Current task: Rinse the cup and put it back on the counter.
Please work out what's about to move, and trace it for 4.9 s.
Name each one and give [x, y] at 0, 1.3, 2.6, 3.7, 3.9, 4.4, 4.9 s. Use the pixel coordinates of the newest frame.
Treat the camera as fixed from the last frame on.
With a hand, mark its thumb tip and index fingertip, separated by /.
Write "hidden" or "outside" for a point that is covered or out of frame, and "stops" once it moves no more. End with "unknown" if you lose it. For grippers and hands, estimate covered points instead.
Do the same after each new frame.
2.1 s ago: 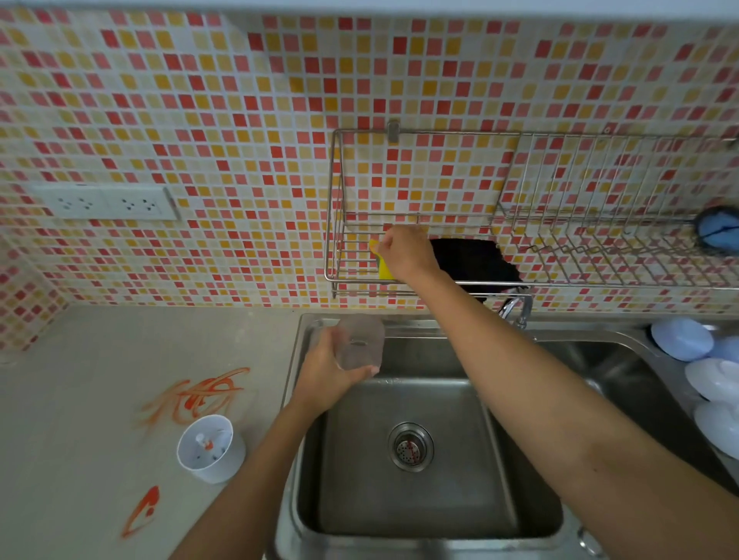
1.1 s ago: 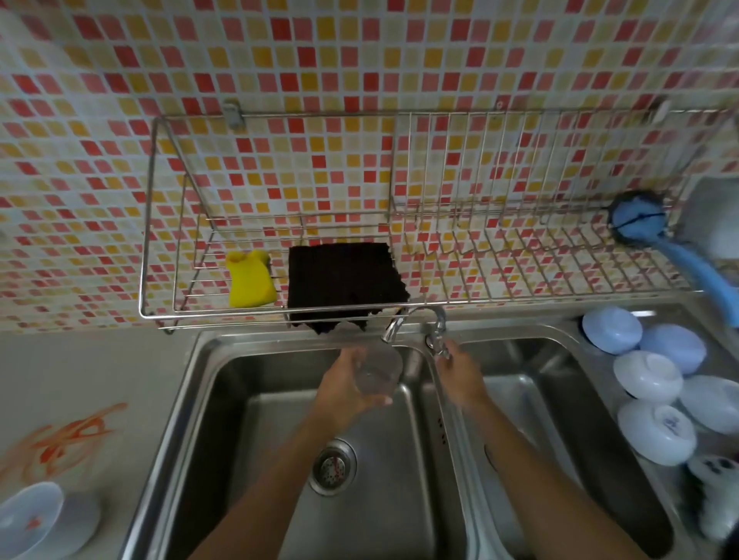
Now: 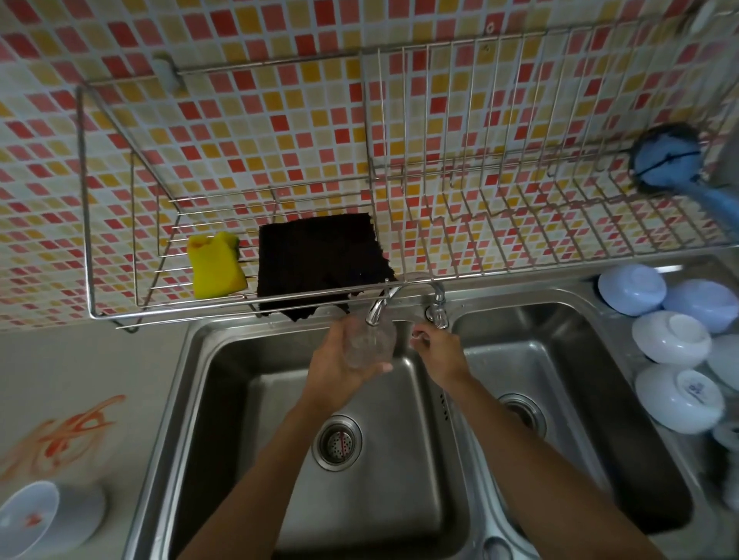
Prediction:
clear plastic cup: [369, 342] [383, 363] [358, 403] [268, 453] [249, 463] outside outside
left hand: [393, 368]/[362, 324] [402, 391]/[379, 349] [365, 423]/[356, 373] [294, 468]/[309, 423] [281, 477]/[249, 436] outside outside
right hand: [413, 341]/[412, 334] [428, 324]/[424, 325] [459, 432]/[453, 393] [456, 434]/[450, 389] [419, 435]/[427, 393] [119, 536]/[145, 461] outside/[46, 486]

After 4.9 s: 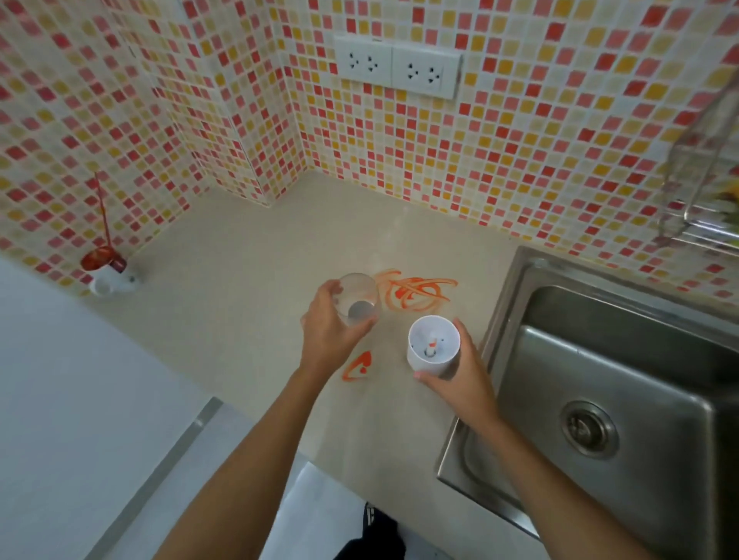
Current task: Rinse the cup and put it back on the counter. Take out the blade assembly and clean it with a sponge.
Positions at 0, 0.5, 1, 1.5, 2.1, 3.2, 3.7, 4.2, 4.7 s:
clear plastic cup: [357, 299] [397, 322] [416, 336] [419, 344] stops
white cup-shaped housing: [433, 344] [472, 346] [481, 351] [480, 350] [472, 346] [464, 339] stops
small white stick (blade assembly): [432, 344] [432, 344] [432, 344] [432, 344] [470, 341] [482, 311] [534, 298] [732, 339] [731, 331]
yellow sponge: [731, 202] [731, 202] [731, 202] [731, 202] [731, 202] [731, 202] [731, 202] [731, 202] outside
left hand: [375, 316]/[338, 285] [415, 340]/[385, 302] [432, 356]/[406, 314] [428, 345]/[386, 293] [472, 327]/[478, 320] [461, 319]/[466, 305] [519, 286]/[518, 273] [693, 318]/[699, 313] [682, 328]/[677, 321]
right hand: [413, 377]/[447, 323] [444, 362]/[480, 333] [451, 367]/[495, 338] [453, 369]/[496, 337] [445, 356]/[482, 329] [437, 352]/[478, 325] [544, 354]/[583, 318] outside outside

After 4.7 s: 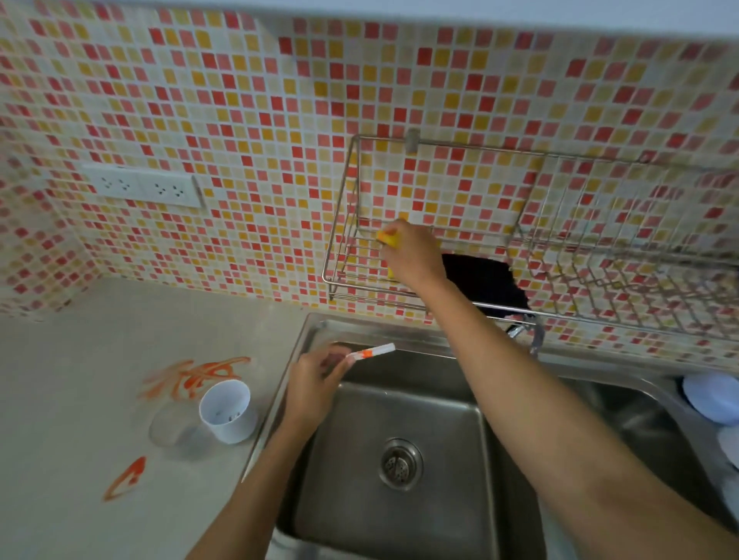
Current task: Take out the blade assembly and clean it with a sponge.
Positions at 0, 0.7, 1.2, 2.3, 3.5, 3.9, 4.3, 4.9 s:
small white stick (blade assembly): [372, 352] [379, 376] [369, 365] [386, 368] [391, 370] [385, 353] [368, 352] [384, 377]
yellow sponge: [389, 245] [406, 380] [390, 378] [412, 365] [413, 379] [404, 380] [436, 377] [405, 366]
left hand: [352, 358]/[352, 353] [381, 377]/[384, 371] [368, 367]/[370, 361] [376, 372]/[379, 362] [378, 368]/[378, 365] [388, 371]/[394, 369] [360, 357]/[370, 358] [379, 366]/[386, 386]
right hand: [385, 245]/[388, 232] [395, 386]/[395, 361] [379, 388]/[380, 358] [407, 379]/[400, 355] [409, 386]/[409, 362] [387, 377]/[395, 368] [432, 378]/[435, 358] [403, 389]/[395, 360]

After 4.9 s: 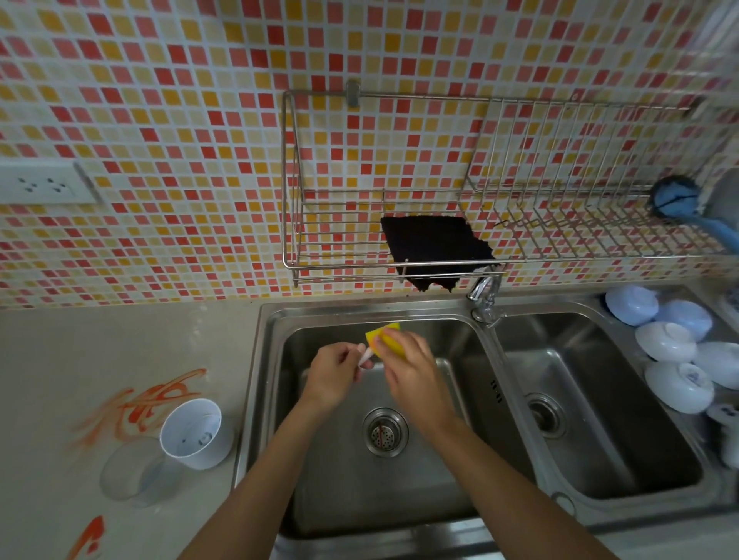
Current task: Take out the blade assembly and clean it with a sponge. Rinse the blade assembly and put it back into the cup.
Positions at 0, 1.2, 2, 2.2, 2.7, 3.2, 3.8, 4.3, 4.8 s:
small white stick (blade assembly): [366, 356] [376, 344] [386, 359] [381, 359] [443, 349] [473, 325] [482, 310] [483, 307] [460, 311]
yellow sponge: [386, 339] [397, 330] [404, 349] [396, 348] [483, 375] [497, 333] [489, 339] [493, 338] [485, 357]
left hand: [359, 345]/[371, 364] [370, 346]/[375, 343] [373, 367]/[376, 353] [384, 361]/[387, 359] [423, 345]/[430, 349] [462, 331]/[462, 322] [470, 318]/[477, 313] [476, 316]/[474, 315] [449, 321]/[449, 308]
right hand: [387, 363]/[375, 336] [397, 357]/[394, 327] [411, 361]/[401, 343] [400, 378]/[388, 348] [483, 385]/[481, 355] [496, 339]/[504, 306] [486, 343]/[494, 306] [488, 344]/[498, 307] [487, 344]/[477, 340]

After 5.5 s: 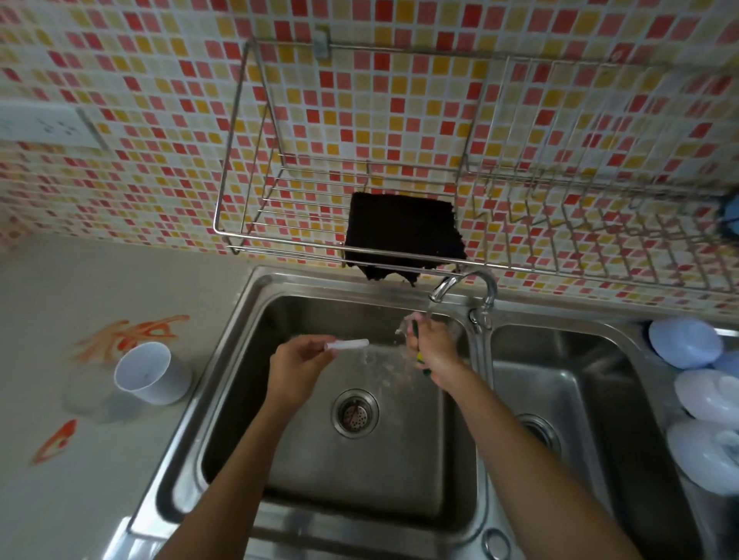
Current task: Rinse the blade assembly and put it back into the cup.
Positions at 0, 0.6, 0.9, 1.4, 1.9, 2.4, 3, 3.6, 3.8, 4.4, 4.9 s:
small white stick (blade assembly): [346, 344] [347, 344] [370, 345] [429, 332] [414, 334] [381, 371] [353, 378] [255, 331] [232, 327] [224, 317] [200, 337]
yellow sponge: [418, 346] [418, 338] [446, 347] [465, 349] [478, 339] [426, 368] [414, 377] [304, 211] [308, 210] [295, 211] [302, 214]
left hand: [334, 353]/[333, 341] [334, 351]/[333, 340] [358, 351]/[356, 339] [415, 338]/[419, 323] [408, 331]/[405, 321] [383, 372]/[381, 371] [349, 379]/[347, 382] [242, 327]/[245, 321] [219, 323]/[224, 311] [212, 310]/[217, 302] [187, 337]/[189, 329]
right hand: [417, 313]/[406, 331] [416, 308]/[405, 323] [452, 323]/[444, 350] [473, 322]/[466, 311] [469, 328]/[472, 321] [422, 364]/[418, 363] [411, 367]/[418, 362] [300, 209]/[273, 177] [301, 201]/[285, 175] [274, 204]/[282, 219] [264, 357]/[271, 351]

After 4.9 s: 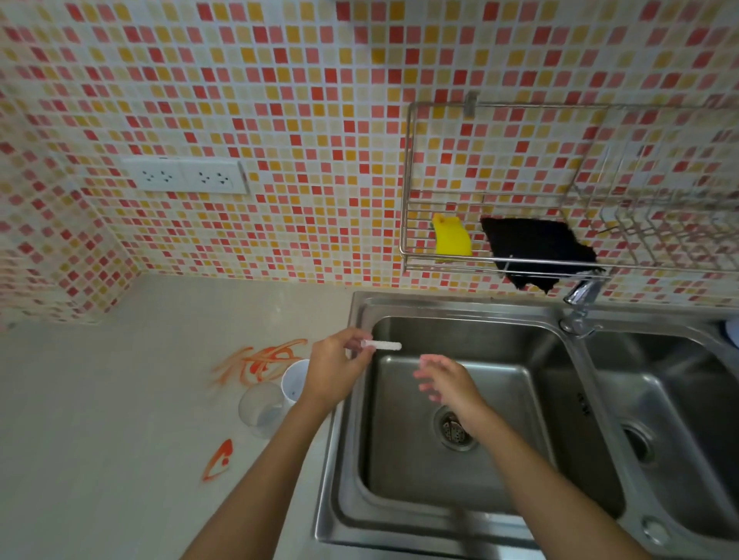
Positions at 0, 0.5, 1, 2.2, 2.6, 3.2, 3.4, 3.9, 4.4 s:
clear plastic cup: [264, 409] [264, 409] [264, 409] [264, 409] [264, 409] [261, 410] [268, 413] [280, 425] [273, 428]
white cup-shaped housing: [297, 380] [297, 380] [312, 392] [307, 386] [310, 384] [331, 390] [357, 385] [288, 404] [283, 413]
small white stick (blade assembly): [382, 345] [355, 342] [301, 344] [297, 379] [304, 381] [317, 360] [335, 361] hidden hidden
left hand: [372, 346]/[371, 339] [347, 347]/[337, 349] [308, 361]/[294, 305] [296, 377]/[297, 372] [302, 378]/[304, 370] [275, 435]/[243, 391] [280, 433]/[254, 396] [302, 448]/[280, 402] [288, 445]/[274, 405]
right hand: [421, 364]/[419, 360] [391, 370]/[386, 364] [308, 419]/[332, 363] [290, 408]/[314, 367] [291, 410]/[316, 366] [326, 401]/[349, 380] [361, 382]/[363, 382] [280, 416]/[284, 360] [273, 438]/[274, 380]

